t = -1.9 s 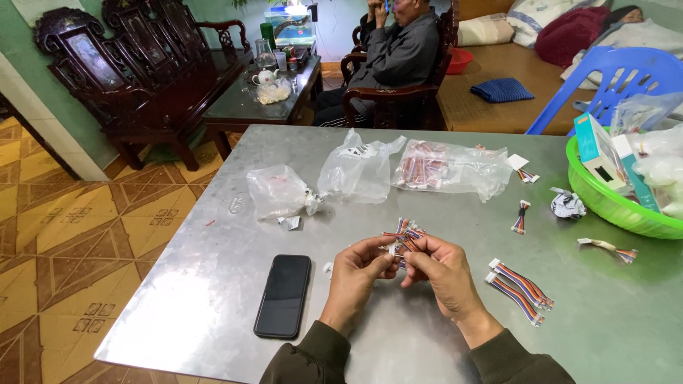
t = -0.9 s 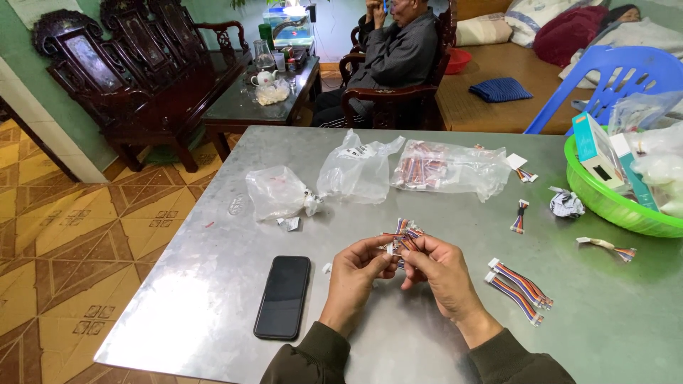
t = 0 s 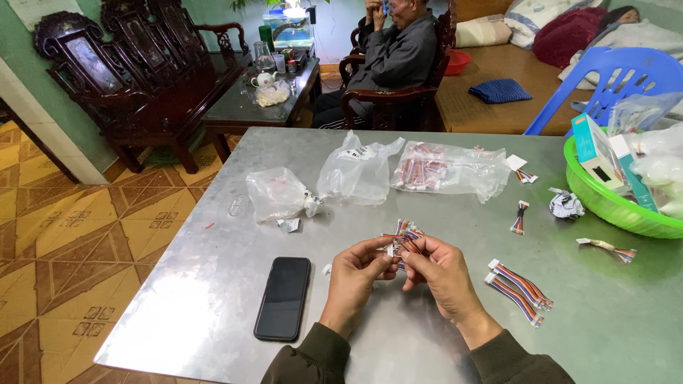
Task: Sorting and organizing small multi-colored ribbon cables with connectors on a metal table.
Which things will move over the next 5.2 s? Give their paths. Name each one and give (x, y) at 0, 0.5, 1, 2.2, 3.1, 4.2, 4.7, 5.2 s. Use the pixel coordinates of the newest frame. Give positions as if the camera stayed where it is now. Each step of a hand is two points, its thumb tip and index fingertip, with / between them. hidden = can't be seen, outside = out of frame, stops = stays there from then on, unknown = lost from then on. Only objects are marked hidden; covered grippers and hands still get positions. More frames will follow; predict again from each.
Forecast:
left hand: (390, 257)/(393, 240) (390, 257)/(393, 240) (389, 257)/(394, 240) (390, 258)/(393, 242) (390, 256)/(389, 249) (388, 250)/(391, 254) stops
right hand: (402, 252)/(407, 264) (402, 254)/(404, 261) (400, 253)/(408, 266) (399, 256)/(401, 263) (396, 257)/(392, 261) (396, 257)/(394, 263) (397, 257)/(395, 264) (398, 256)/(400, 265)

